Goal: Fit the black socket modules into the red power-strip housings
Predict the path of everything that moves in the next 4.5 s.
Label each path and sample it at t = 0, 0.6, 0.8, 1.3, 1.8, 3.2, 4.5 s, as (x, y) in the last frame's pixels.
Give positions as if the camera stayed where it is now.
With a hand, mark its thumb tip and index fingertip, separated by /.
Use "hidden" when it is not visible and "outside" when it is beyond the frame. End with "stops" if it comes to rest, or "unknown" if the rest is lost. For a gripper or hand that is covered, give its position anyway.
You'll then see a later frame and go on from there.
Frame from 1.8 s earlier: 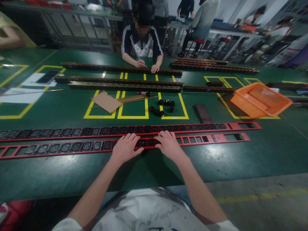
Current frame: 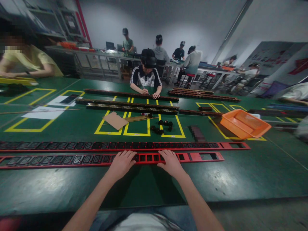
long red power-strip housing: (102, 160) (106, 156) (106, 155) (108, 151) stops
black socket module: (161, 132) (161, 132) (161, 132) (161, 132) (163, 131) (157, 144) (148, 147)
left hand: (134, 160)/(137, 154) (137, 160)/(137, 150) (137, 159)/(137, 149) (138, 153)/(137, 146) (138, 153)/(137, 145) (136, 151)/(136, 146) (136, 150)/(136, 147)
right hand: (158, 164)/(157, 152) (158, 160)/(158, 150) (158, 158)/(158, 148) (158, 153)/(157, 144) (162, 133)/(162, 129) (153, 146)/(155, 141) (145, 151)/(144, 144)

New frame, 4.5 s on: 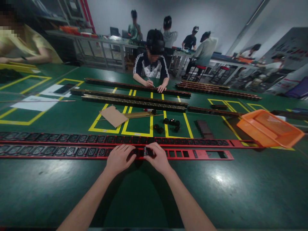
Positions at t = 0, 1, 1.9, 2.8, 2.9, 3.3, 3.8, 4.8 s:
black socket module: (149, 151) (145, 152) (144, 153) (142, 152) (142, 152) (141, 153) (141, 153) (144, 152)
left hand: (135, 154)/(135, 150) (135, 154)/(135, 149) (134, 154)/(135, 150) (135, 154)/(135, 149) (135, 154)/(135, 149) (135, 154)/(135, 149) (135, 154)/(135, 149) (140, 154)/(142, 151)

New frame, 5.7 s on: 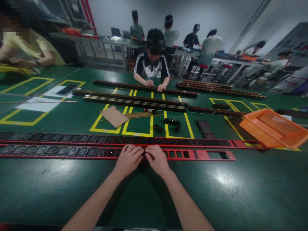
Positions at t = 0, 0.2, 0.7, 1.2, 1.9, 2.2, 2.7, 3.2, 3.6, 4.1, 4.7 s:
black socket module: (156, 127) (156, 127) (156, 127) (155, 128) (156, 124) (160, 130) (164, 142) (160, 144) (155, 150) (152, 152) (151, 153)
right hand: (147, 153)/(143, 153) (153, 148)/(149, 146) (162, 136)/(160, 131) (156, 129)/(155, 125) (157, 127)/(154, 121) (161, 133)/(159, 126) (160, 144)/(164, 136) (157, 148)/(158, 138) (152, 153)/(151, 146) (150, 156)/(148, 147) (150, 157)/(146, 148)

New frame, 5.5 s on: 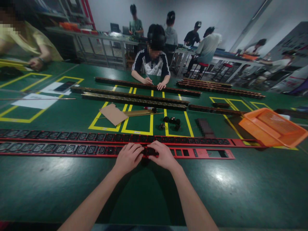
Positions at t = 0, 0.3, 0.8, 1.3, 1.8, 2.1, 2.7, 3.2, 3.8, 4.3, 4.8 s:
black socket module: (162, 126) (162, 126) (162, 126) (162, 126) (162, 126) (162, 126) (162, 126) (162, 126) (167, 127) (168, 137) (171, 138)
left hand: (141, 153)/(144, 149) (141, 154)/(144, 149) (141, 154)/(144, 148) (141, 154)/(144, 148) (144, 153)/(145, 147) (144, 153)/(145, 148) (150, 155)/(151, 149) stops
right hand: (149, 157)/(147, 147) (149, 157)/(147, 148) (149, 156)/(147, 147) (150, 156)/(147, 149) (150, 155)/(149, 148) (151, 155)/(150, 149) (155, 155)/(152, 150) (161, 139)/(160, 134) (163, 131)/(165, 124) (165, 141)/(167, 132) (167, 141)/(170, 133)

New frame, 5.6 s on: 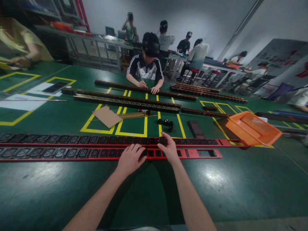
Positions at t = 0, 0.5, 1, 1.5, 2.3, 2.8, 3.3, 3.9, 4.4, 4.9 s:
black socket module: (163, 141) (161, 141) (161, 141) (161, 141) (160, 142) (156, 152) (154, 153) (153, 153) (152, 153) (150, 153)
right hand: (158, 144)/(161, 133) (158, 142)/(158, 136) (158, 143)/(157, 137) (158, 142)/(158, 137) (157, 143)/(155, 139) (154, 155)/(151, 147) (151, 157)/(149, 149) stops

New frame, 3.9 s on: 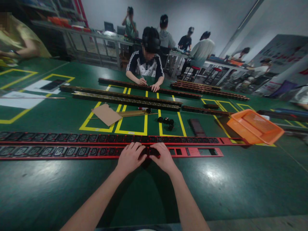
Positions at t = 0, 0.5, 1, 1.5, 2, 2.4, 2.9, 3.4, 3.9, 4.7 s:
long red power-strip housing: (94, 152) (94, 152) (94, 152) (94, 152) (93, 152) (91, 153) (88, 153) stops
black socket module: (154, 151) (153, 151) (151, 151) (149, 151) (145, 152) hidden hidden hidden hidden hidden
black socket module: (171, 127) (171, 127) (171, 127) (171, 127) (171, 127) (171, 127) (171, 127) (173, 127) (178, 125) (163, 143)
right hand: (151, 155)/(150, 147) (151, 156)/(149, 148) (152, 154)/(148, 148) (152, 154)/(148, 147) (167, 157)/(163, 147) (157, 159)/(154, 148) (170, 132)/(171, 129) (171, 128)/(172, 125) (176, 127)/(177, 124) (159, 143)/(160, 135)

